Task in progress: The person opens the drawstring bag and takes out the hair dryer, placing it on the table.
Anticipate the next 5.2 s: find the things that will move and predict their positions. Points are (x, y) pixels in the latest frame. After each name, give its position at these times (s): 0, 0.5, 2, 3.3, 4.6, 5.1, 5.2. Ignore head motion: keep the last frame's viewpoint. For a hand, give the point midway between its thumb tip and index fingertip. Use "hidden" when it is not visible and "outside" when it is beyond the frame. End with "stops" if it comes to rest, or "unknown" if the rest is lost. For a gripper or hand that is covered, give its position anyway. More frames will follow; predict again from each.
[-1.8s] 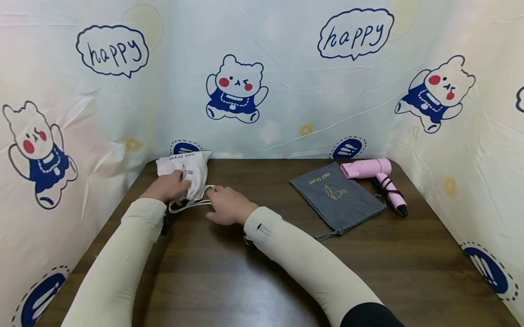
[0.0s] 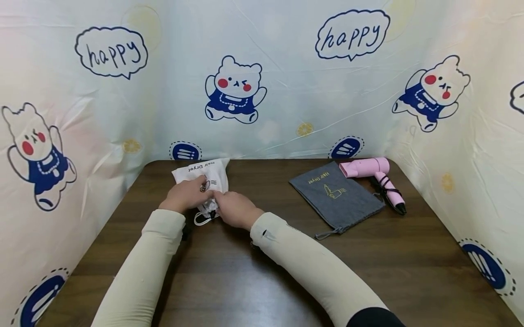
white drawstring bag: (205, 183) (211, 185) (235, 193) (256, 199) stops
left hand: (202, 187) (209, 189) (234, 196) (254, 210) (248, 231) (251, 226) (251, 225)
right hand: (206, 201) (213, 205) (242, 223) (266, 233) (268, 232) (269, 223) (270, 223)

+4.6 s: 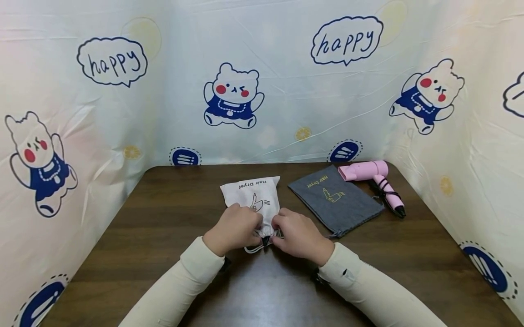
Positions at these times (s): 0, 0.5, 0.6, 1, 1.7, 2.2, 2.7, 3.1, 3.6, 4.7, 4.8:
left hand: (247, 235) (249, 230) (249, 229) (249, 227) (247, 226) (245, 223) (242, 223) (242, 223) (239, 222) (235, 226) (235, 226)
right hand: (266, 235) (267, 227) (268, 227) (269, 226) (270, 224) (272, 222) (272, 222) (272, 223) (275, 221) stops

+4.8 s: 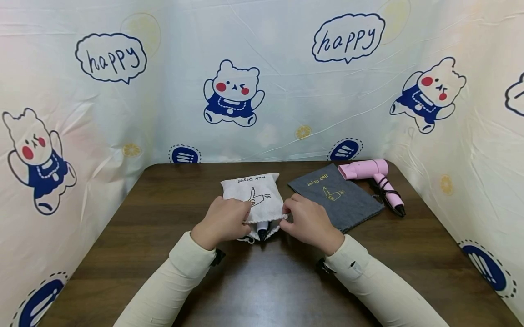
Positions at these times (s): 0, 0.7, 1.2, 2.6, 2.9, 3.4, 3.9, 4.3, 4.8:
left hand: (235, 224) (231, 228) (229, 231) (228, 235) (224, 237) (223, 237) (226, 237) (224, 237) (229, 194)
right hand: (277, 220) (278, 221) (279, 222) (281, 225) (283, 224) (284, 226) (279, 235) (273, 248) (267, 255)

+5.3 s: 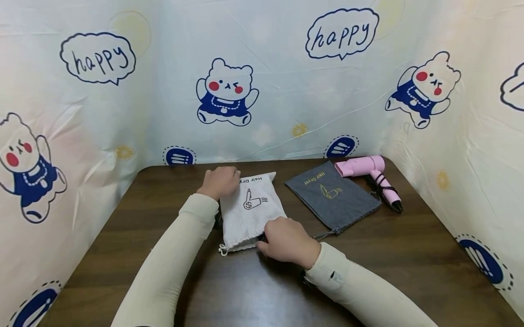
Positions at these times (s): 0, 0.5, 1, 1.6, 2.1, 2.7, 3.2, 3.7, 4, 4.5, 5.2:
white drawstring bag: (252, 207) (252, 206) (249, 206) (245, 207) (242, 207) stops
left hand: (231, 172) (229, 175) (222, 177) (214, 179) (205, 188) (201, 192) stops
right hand: (258, 247) (258, 244) (260, 243) (264, 237) (265, 233) (266, 232) (265, 233) (267, 234) (270, 235) (273, 237) (276, 240)

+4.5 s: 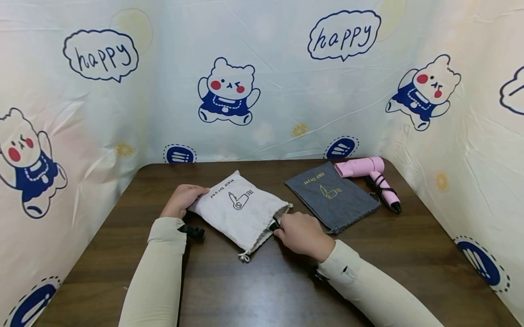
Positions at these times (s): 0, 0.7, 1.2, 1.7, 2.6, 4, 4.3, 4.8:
right hand: (273, 236) (276, 239) (280, 240) (283, 241) (287, 243) (294, 245) (294, 245) (299, 246)

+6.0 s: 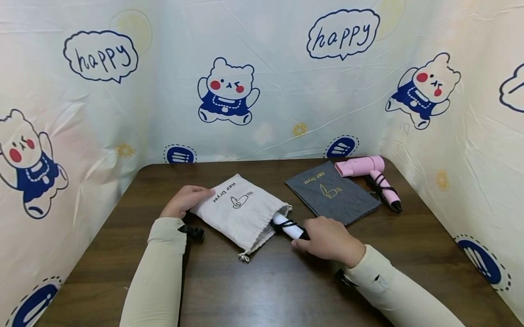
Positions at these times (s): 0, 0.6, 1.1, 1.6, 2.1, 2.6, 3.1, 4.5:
left hand: (205, 193) (202, 192) (202, 192) (201, 192) (201, 191) (199, 190) (199, 191) (194, 189)
right hand: (293, 243) (282, 235) (283, 233) (281, 235) (284, 238) (283, 237) (285, 237) (287, 238)

